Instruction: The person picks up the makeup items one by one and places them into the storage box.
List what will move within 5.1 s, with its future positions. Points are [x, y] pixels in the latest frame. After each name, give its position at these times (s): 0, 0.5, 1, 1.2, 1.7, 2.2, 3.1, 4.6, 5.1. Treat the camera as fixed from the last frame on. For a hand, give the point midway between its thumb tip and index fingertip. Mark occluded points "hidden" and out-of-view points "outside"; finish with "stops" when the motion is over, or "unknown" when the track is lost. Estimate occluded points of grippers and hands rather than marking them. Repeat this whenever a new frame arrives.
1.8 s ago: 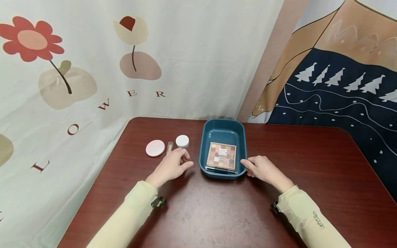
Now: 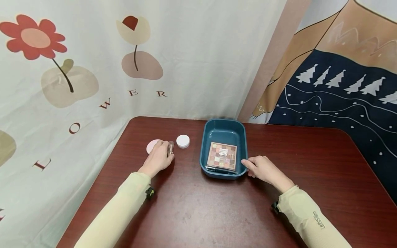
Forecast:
small brown lip gloss tube: [171, 149] [171, 149] [172, 148] [172, 148] [171, 147] [176, 146] [187, 146] [208, 150] hidden
left hand: [165, 153] [164, 153] [163, 153] [163, 153] [163, 152] [168, 151] [179, 152] [201, 151] [205, 151]

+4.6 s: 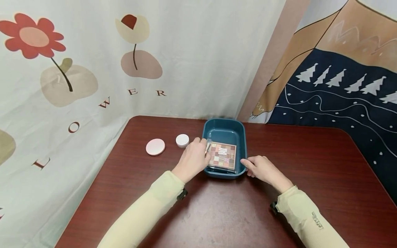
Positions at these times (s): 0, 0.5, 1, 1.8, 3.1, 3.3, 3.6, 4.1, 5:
left hand: [201, 151] [205, 151] [207, 153] [209, 151] [209, 152] [209, 151] [208, 148] [204, 146] [196, 146]

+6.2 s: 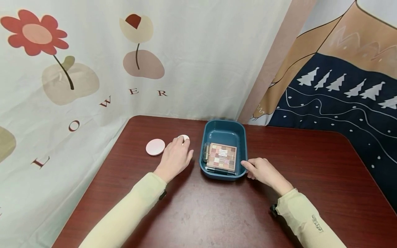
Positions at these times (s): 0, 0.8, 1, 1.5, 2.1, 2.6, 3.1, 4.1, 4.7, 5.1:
left hand: [184, 147] [171, 151] [169, 151] [165, 150] [161, 148] [160, 150] [158, 149] [155, 147] stops

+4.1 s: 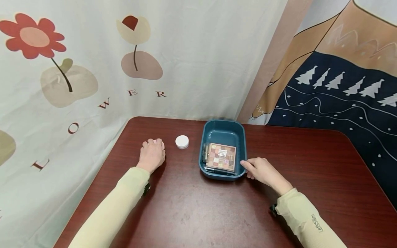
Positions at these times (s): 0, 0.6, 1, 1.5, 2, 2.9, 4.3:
round pink powder puff: [155, 146] [157, 145] [157, 145] [159, 144] [163, 142] [176, 137] [192, 135]
left hand: [154, 148] [154, 147] [154, 147] [155, 146] [159, 144] [173, 139] [188, 136]

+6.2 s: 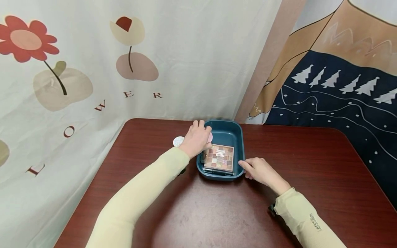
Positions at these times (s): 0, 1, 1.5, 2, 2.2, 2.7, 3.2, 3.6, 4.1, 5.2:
round pink powder puff: [206, 137] [211, 137] [212, 137] [213, 137] stops
left hand: [204, 137] [211, 137] [212, 137] stops

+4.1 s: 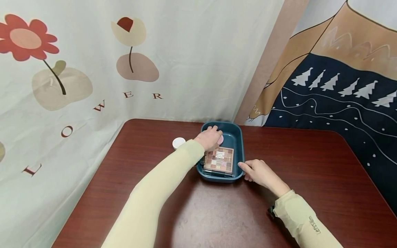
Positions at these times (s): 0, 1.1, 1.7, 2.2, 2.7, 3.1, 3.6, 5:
left hand: [216, 139] [214, 139] [210, 139] [203, 136] [195, 134] [190, 132] [183, 132] [177, 141]

